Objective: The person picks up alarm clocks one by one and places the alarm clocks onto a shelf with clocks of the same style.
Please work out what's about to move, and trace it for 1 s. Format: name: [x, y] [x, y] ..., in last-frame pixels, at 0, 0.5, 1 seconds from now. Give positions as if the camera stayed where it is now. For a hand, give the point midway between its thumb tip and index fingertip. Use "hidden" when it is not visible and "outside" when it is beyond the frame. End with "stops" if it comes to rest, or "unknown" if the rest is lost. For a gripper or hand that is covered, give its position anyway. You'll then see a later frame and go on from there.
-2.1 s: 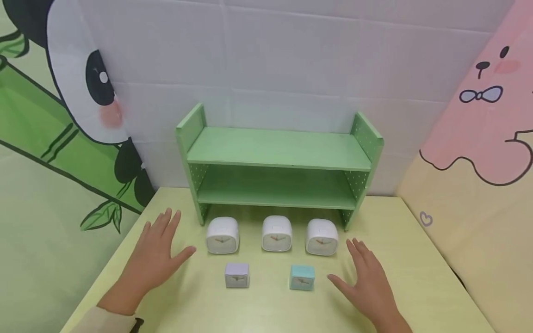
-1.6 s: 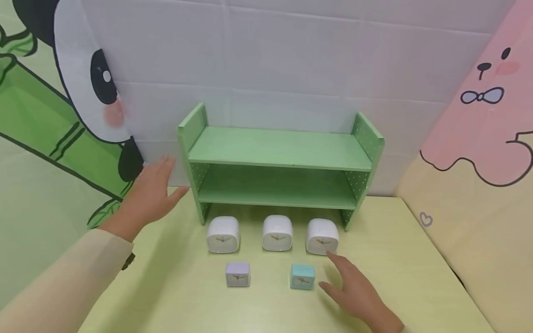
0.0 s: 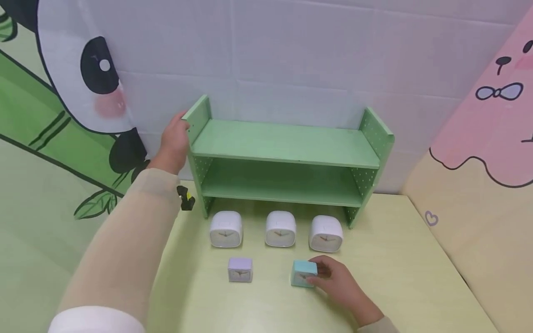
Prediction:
small turquoise square alarm clock: [304, 274] [311, 266] [319, 235]
right hand: [300, 269] [306, 259] [315, 232]

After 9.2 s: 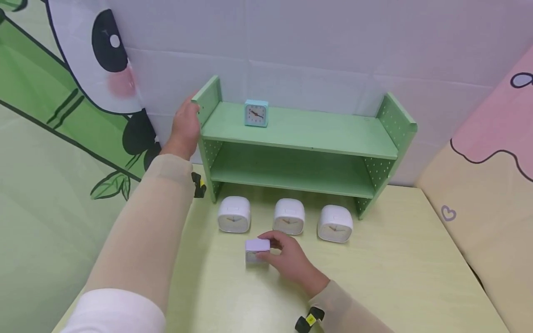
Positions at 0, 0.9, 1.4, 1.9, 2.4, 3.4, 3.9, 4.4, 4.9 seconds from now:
small lavender square alarm clock: [257, 251] [297, 196] [325, 156] [337, 125] [336, 115] [333, 118] stops
right hand: [251, 245] [291, 192] [320, 150] [330, 117] [330, 107] [327, 110] [325, 108] [337, 97] [347, 110]

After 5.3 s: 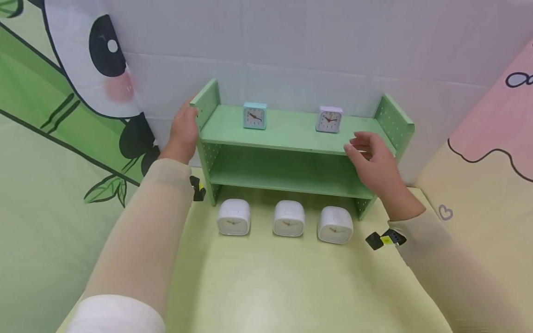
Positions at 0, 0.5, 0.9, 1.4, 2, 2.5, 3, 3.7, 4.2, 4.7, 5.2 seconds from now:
white rounded alarm clock: [335, 226] [335, 226] [335, 226] [335, 226] [336, 222] [336, 221] [336, 221] [340, 219] [348, 210] [351, 193] [345, 180]
right hand: [342, 139] [333, 183] [322, 198] [333, 211] [329, 219] [327, 217] [327, 217] [331, 216] [341, 208] [343, 191] [337, 175]

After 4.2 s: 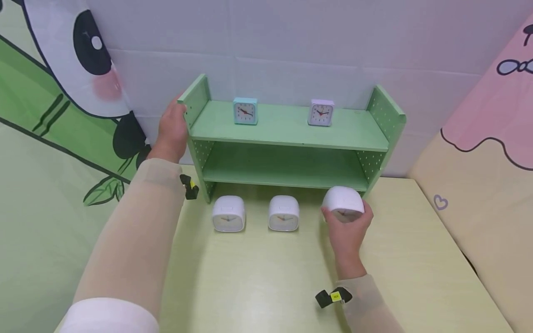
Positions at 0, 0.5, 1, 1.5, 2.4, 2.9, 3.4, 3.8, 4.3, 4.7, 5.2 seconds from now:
white rounded alarm clock: [342, 204] [344, 187] [338, 174] [336, 164] [330, 161] stops
left hand: [177, 98] [177, 97] [177, 97] [178, 97] [179, 97] [179, 98] [178, 97] [179, 97] [179, 98] [180, 96] [173, 117]
right hand: [336, 203] [337, 186] [331, 169] [329, 157] [324, 156] [320, 154] [321, 156] [331, 160] [354, 156] [387, 129] [392, 109]

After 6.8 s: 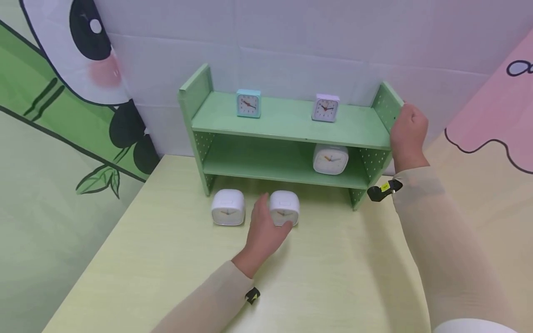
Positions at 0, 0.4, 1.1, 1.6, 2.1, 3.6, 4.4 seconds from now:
white rounded alarm clock: [284, 208] [284, 208] [283, 207] [283, 206] [288, 201] [282, 159] [284, 152]
left hand: [271, 206] [272, 202] [279, 202] [277, 203] [282, 200] [276, 158] [277, 148]

